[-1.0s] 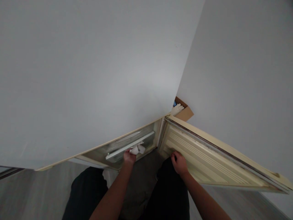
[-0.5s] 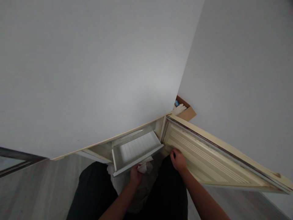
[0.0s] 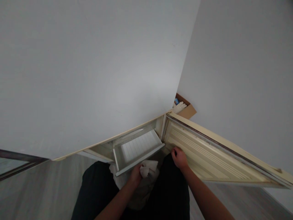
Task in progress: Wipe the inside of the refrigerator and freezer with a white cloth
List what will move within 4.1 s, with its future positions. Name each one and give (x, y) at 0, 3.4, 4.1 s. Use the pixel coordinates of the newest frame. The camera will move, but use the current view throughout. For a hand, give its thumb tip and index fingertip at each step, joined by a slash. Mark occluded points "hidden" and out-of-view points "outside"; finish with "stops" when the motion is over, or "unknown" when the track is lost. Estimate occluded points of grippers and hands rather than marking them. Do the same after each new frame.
right hand: (173, 150)/(172, 152) (162, 151)/(164, 147) (153, 160)/(155, 148)

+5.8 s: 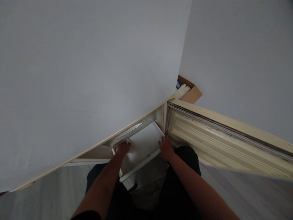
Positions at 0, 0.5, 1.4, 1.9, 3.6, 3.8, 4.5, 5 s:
white cloth: hidden hidden (140, 146) (129, 150) hidden (144, 142) (135, 150) (135, 148)

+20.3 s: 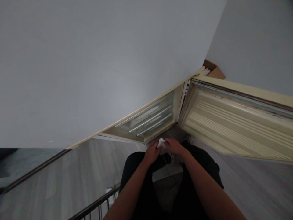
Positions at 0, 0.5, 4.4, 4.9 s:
white cloth: (162, 145) (156, 155) hidden (156, 148)
left hand: (162, 148)/(161, 146) (155, 152)/(155, 145) unknown
right hand: (164, 143)/(162, 143) (155, 148)/(153, 147) unknown

